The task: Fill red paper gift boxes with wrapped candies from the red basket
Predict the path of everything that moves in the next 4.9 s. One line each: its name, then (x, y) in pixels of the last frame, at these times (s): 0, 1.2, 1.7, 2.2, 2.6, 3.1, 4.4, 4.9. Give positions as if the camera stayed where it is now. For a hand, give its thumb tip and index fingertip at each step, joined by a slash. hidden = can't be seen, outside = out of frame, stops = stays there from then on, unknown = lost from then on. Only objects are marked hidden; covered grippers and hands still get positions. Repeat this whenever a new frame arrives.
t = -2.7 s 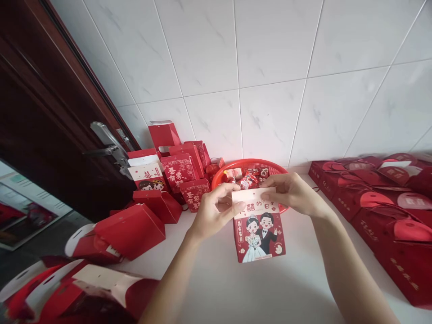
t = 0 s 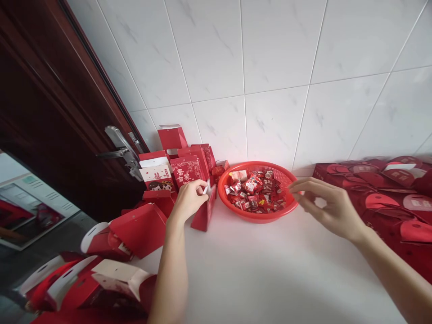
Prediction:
red floral gift box: (205, 208) (258, 243) stops
left hand: (204, 196)/(209, 189) (247, 248)/(248, 230) (253, 244)/(250, 235) (249, 226)/(252, 214) (245, 213)/(246, 208) (246, 214)/(247, 210) (254, 202)/(256, 192) (257, 195)/(257, 183)
right hand: (296, 194)/(291, 196) (268, 237)/(254, 224) (261, 202)/(257, 195) (268, 213)/(256, 204) (273, 210)/(263, 200) unknown

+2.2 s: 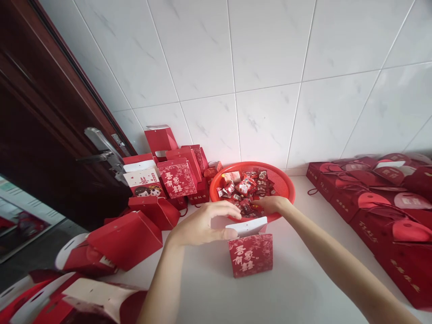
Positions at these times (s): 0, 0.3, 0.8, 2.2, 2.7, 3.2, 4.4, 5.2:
handful of wrapped candies: hidden hidden hidden (257, 191) (249, 188) (255, 188) (264, 184) (265, 184)
left hand: (239, 235)/(243, 221) (235, 221)/(237, 214) (236, 222)/(238, 217) (247, 205)/(249, 195) (250, 198)/(250, 185) (245, 191)/(248, 179) unknown

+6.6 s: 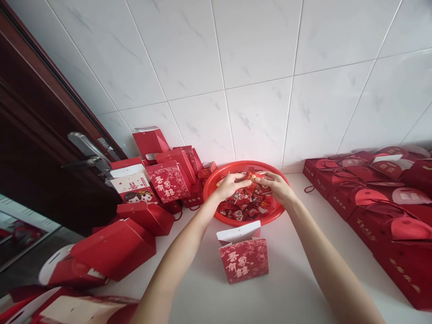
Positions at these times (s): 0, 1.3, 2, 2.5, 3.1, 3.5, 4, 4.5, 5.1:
handful of wrapped candies: (257, 182) hidden (259, 181) (262, 180) (271, 176) stops

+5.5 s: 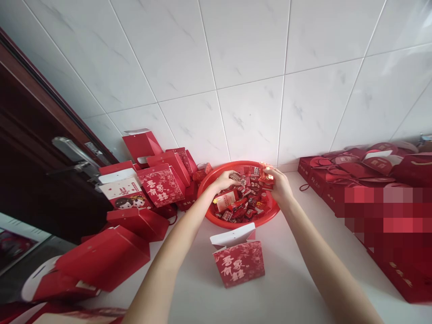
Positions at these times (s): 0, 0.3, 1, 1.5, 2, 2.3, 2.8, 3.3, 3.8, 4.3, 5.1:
red floral gift box: (239, 259) (239, 259) (239, 259) (239, 259) (239, 259) (240, 260) (244, 261) (244, 261) (244, 262) (243, 253) (241, 240)
handful of wrapped candies: (267, 178) (266, 178) (261, 178) (249, 176) (245, 186) (256, 192) (247, 215) (245, 221) (234, 242) (236, 268) hidden
left hand: (242, 184)/(241, 177) (240, 182)/(240, 171) (239, 177)/(238, 169) (229, 172)/(225, 162) (216, 206)/(219, 197) (224, 244)/(232, 250) (235, 262)/(243, 236) (234, 265)/(244, 233) (234, 267)/(247, 241) unknown
right hand: (263, 171)/(266, 170) (263, 171)/(265, 170) (259, 173)/(261, 171) (253, 172)/(250, 163) (250, 184)/(255, 172) (265, 197)/(266, 178) (257, 224)/(250, 208) (250, 231)/(235, 220) (239, 250)/(231, 243) (244, 234)/(236, 221) (252, 256)/(234, 212)

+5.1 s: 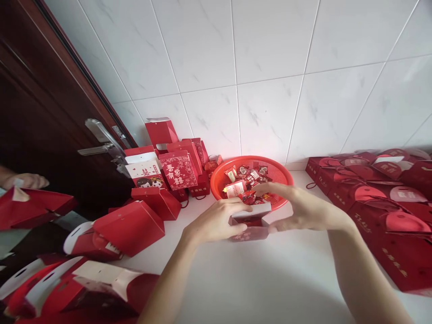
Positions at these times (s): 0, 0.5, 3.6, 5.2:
red floral gift box: (250, 223) (261, 229) hidden hidden
red gift box with oval slot: hidden hidden (238, 242) (266, 234)
left hand: (244, 225)/(256, 212) (251, 221)/(253, 196) (221, 223)/(226, 244) (255, 218)/(260, 226)
right hand: (265, 228)/(250, 193) (269, 207)/(268, 209) unknown

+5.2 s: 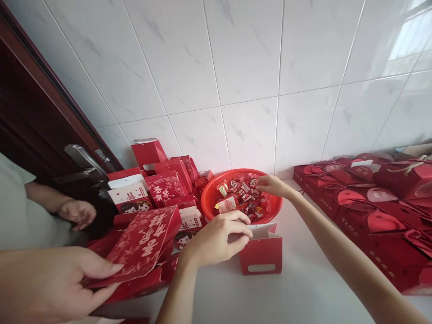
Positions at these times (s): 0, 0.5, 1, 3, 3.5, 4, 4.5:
red gift box with oval slot: (261, 251) (270, 251) (263, 251) stops
left hand: (247, 236)/(253, 244) (279, 268)/(286, 273) (267, 236)/(276, 236) (247, 209)/(255, 208) (248, 197)/(242, 183) (246, 194)/(240, 181) (246, 194)/(237, 181)
right hand: (256, 188)/(257, 191) (249, 215)/(243, 195) (251, 216)/(242, 201) (248, 200)/(247, 194) (248, 193)/(246, 185) (254, 194)/(252, 187) (255, 197)/(253, 191)

